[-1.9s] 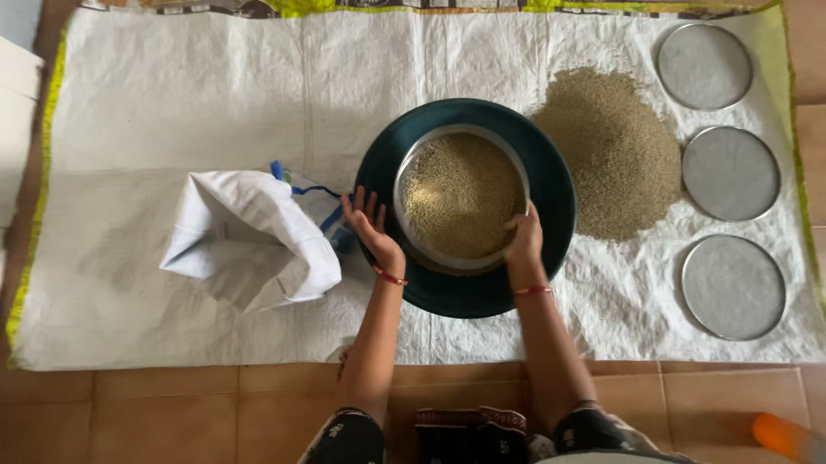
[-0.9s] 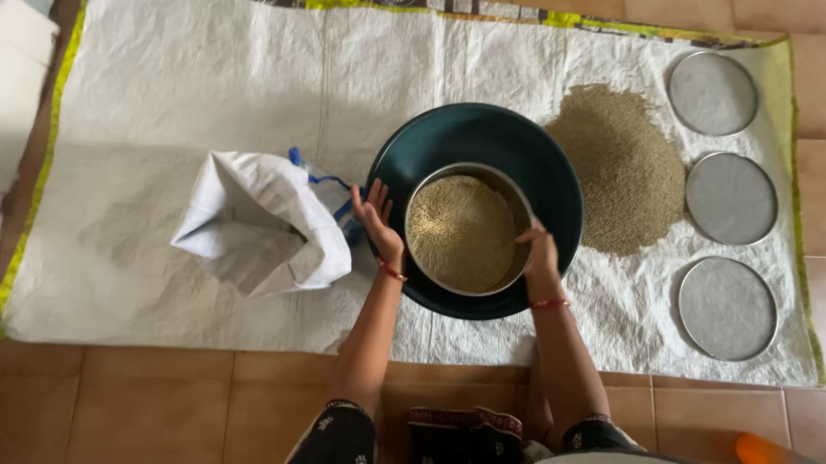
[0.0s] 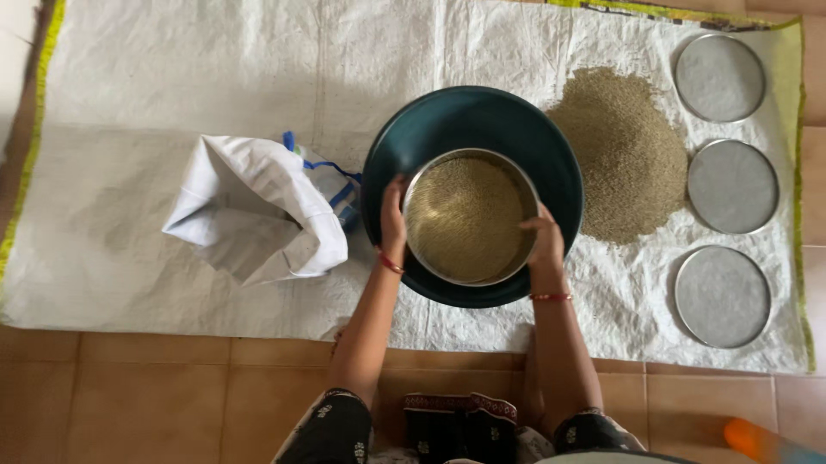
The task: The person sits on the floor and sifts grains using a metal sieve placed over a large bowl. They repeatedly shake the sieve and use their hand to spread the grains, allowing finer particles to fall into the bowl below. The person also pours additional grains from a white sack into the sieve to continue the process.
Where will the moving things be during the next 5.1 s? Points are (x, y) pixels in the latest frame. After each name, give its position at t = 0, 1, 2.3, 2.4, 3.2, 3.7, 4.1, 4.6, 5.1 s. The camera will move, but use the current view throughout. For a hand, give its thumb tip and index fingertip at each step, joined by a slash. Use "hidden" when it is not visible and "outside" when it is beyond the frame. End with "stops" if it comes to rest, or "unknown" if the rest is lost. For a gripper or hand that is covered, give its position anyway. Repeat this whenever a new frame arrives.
round steel sieve: (471, 217) (461, 189) (486, 192) (437, 188) (492, 191) (459, 185) (468, 188) stops
left hand: (390, 182)/(401, 174) (378, 170)/(390, 152) (399, 179)/(410, 156) (359, 174)/(375, 156) (403, 188)/(416, 166) (384, 185)/(383, 152) (410, 194)/(401, 153) (418, 199)/(414, 157) (418, 200)/(419, 159)
right hand: (525, 221)/(524, 191) (555, 207)/(537, 175) (572, 203)/(548, 180) (542, 205)/(516, 179) (591, 208)/(551, 174) (569, 206)/(525, 177) stops

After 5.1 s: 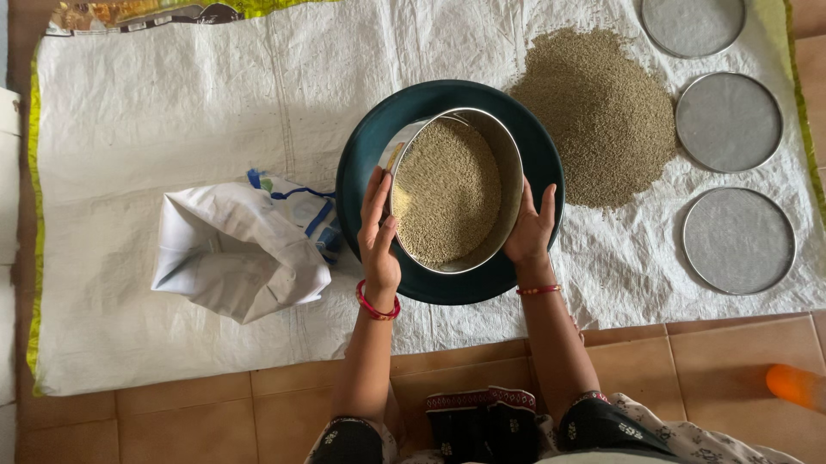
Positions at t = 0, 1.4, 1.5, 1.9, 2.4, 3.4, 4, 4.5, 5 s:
round steel sieve: (453, 191) (407, 190) (439, 184) (403, 188) (408, 185) (421, 184) (462, 177) (479, 177) (474, 173)
left hand: (391, 218)/(386, 175) (328, 197)/(346, 173) (352, 197)/(366, 177) (319, 198)/(334, 173) (321, 193)/(331, 169) (328, 203)/(344, 178) (372, 198)/(384, 172) (395, 198)/(398, 170) (382, 196)/(394, 169)
right hand: (557, 188)/(512, 165) (523, 186)/(488, 169) (553, 170)/(503, 155) (523, 180)/(479, 168) (530, 181)/(484, 169) (541, 179)/(494, 160) (581, 173)/(526, 149) (584, 181)/(543, 154) (596, 173)/(545, 152)

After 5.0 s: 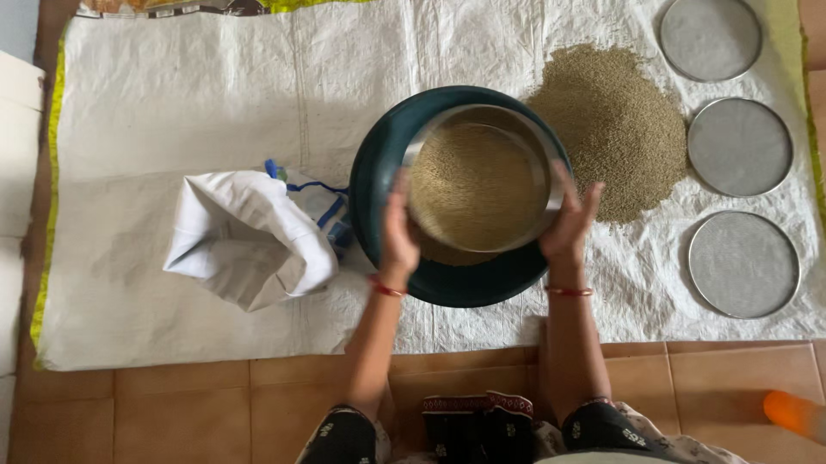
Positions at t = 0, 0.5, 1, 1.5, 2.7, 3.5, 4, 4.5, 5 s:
round steel sieve: (481, 179) (441, 187) (455, 198) (451, 208) (398, 181) (352, 164) (333, 165) (362, 166) (421, 170)
left hand: (391, 197)/(403, 172) (385, 209)/(364, 171) (395, 218)/(381, 177) (400, 228)/(387, 190) (346, 223)/(326, 183) (311, 221)/(292, 193) (296, 225)/(275, 196) (319, 222)/(298, 191) (370, 217)/(347, 179)
right hand: (599, 183)/(550, 162) (506, 208)/(512, 177) (519, 220)/(516, 192) (466, 187)/(462, 177) (556, 138)/(608, 97) (409, 303)/(412, 278) (420, 286)/(418, 274) (428, 307)/(427, 288) (478, 229)/(464, 208)

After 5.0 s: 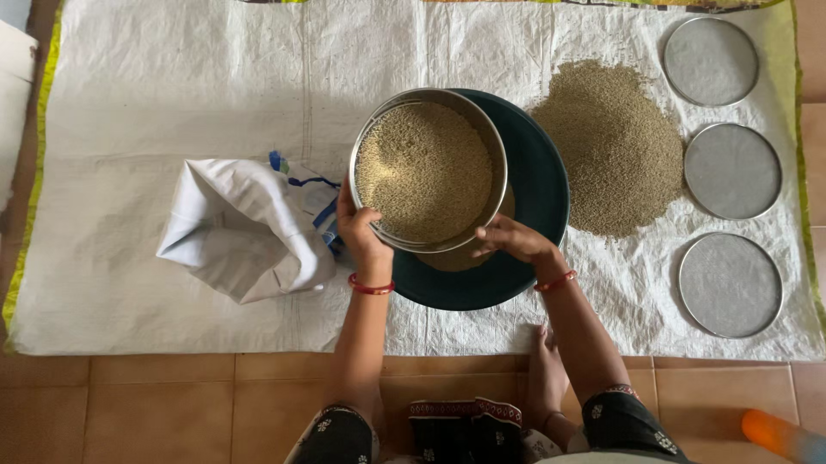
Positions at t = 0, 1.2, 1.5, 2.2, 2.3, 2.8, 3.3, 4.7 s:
round steel sieve: (429, 170) (464, 208) (469, 204) (470, 207) (467, 204) (459, 190) (468, 199) (460, 189)
left hand: (374, 214)/(353, 173) (402, 215)/(403, 184) (406, 222)/(403, 185) (409, 223)/(402, 192) (408, 223)/(399, 193) (402, 219)/(393, 186) (410, 223)/(400, 195) (407, 222)/(394, 188)
right hand: (480, 234)/(467, 212) (546, 193)/(538, 162) (490, 212)/(490, 191) (452, 199)/(453, 181) (445, 229)/(429, 215) (451, 259)/(434, 252) (499, 188)/(513, 154) (456, 262)/(433, 247)

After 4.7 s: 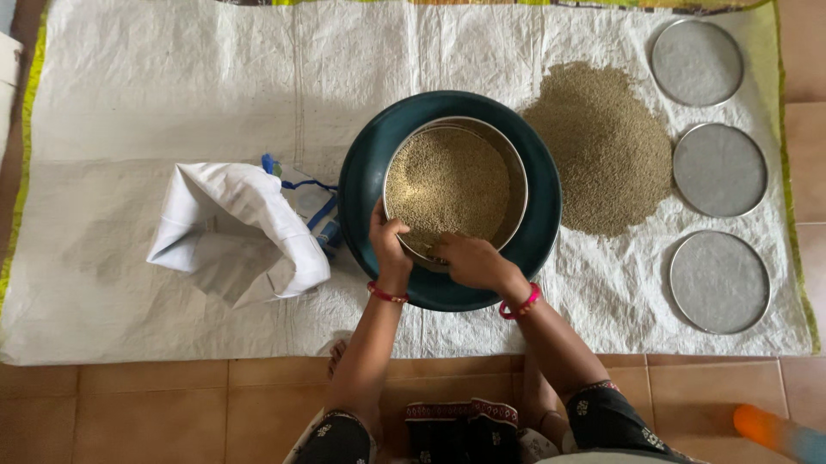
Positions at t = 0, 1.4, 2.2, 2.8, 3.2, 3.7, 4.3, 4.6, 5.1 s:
round steel sieve: (456, 193) (461, 196) (491, 193) (471, 192) (493, 194) (462, 193) (450, 198) (444, 232) (446, 230)
left hand: (403, 227)/(389, 193) (407, 229)/(393, 197) (418, 213)/(426, 201) (386, 206)/(395, 191) (415, 214)/(420, 192) (338, 190)/(335, 170) (359, 199)/(345, 174) stops
right hand: (452, 266)/(429, 252) (448, 192)/(435, 169) (572, 180)/(538, 164) (546, 203)/(531, 169) (572, 179)/(542, 163) (511, 225)/(514, 198) (501, 219)/(498, 188) (508, 204)/(501, 183) (508, 208)/(500, 184)

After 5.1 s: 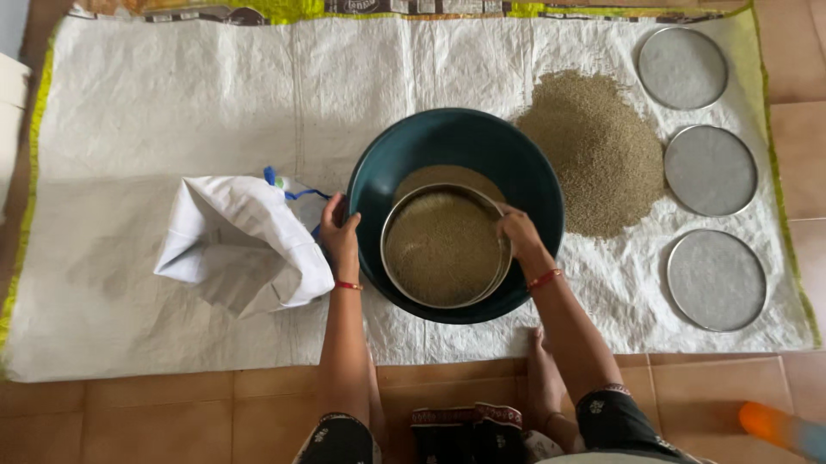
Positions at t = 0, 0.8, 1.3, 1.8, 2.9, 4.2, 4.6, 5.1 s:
round steel sieve: (445, 245) (455, 223) (454, 212) (452, 222) (451, 228) (448, 238) (460, 216) (458, 226)
left hand: (358, 213)/(340, 193) (359, 211)/(342, 197) (358, 212)/(341, 200) (365, 216)/(354, 199) (363, 219)/(344, 202) (363, 228)/(344, 208) stops

